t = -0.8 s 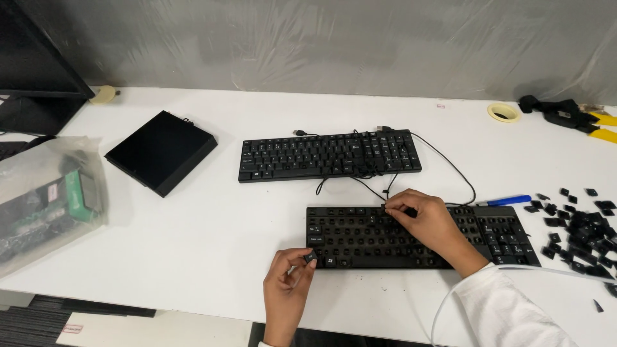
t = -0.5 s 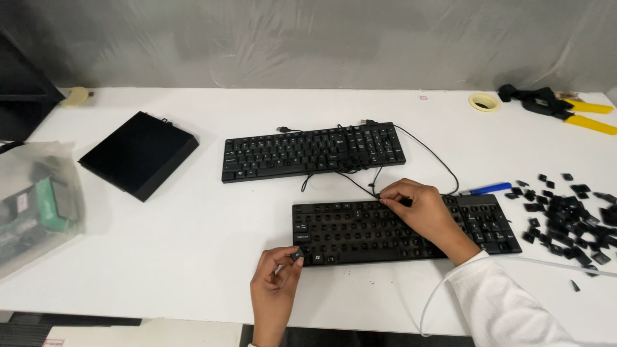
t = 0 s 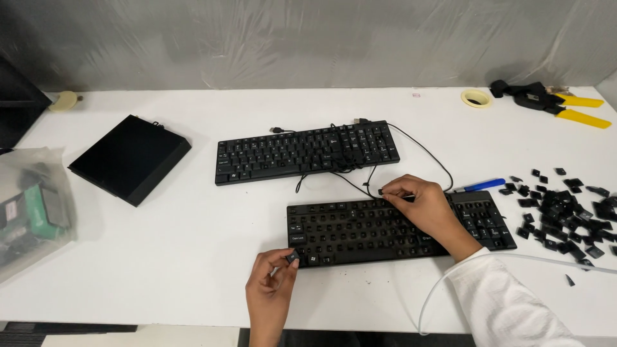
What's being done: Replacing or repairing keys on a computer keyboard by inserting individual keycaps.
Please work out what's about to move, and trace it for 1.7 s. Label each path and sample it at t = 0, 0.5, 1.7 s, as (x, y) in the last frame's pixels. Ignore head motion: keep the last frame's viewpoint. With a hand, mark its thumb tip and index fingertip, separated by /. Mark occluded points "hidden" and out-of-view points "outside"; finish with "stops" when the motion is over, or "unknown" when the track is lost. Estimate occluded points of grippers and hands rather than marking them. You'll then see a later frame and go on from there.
small black keycap: (381, 192) (376, 202) (411, 184)
right hand: (384, 199)/(383, 193) (380, 208)/(378, 201) (414, 192)/(413, 186)

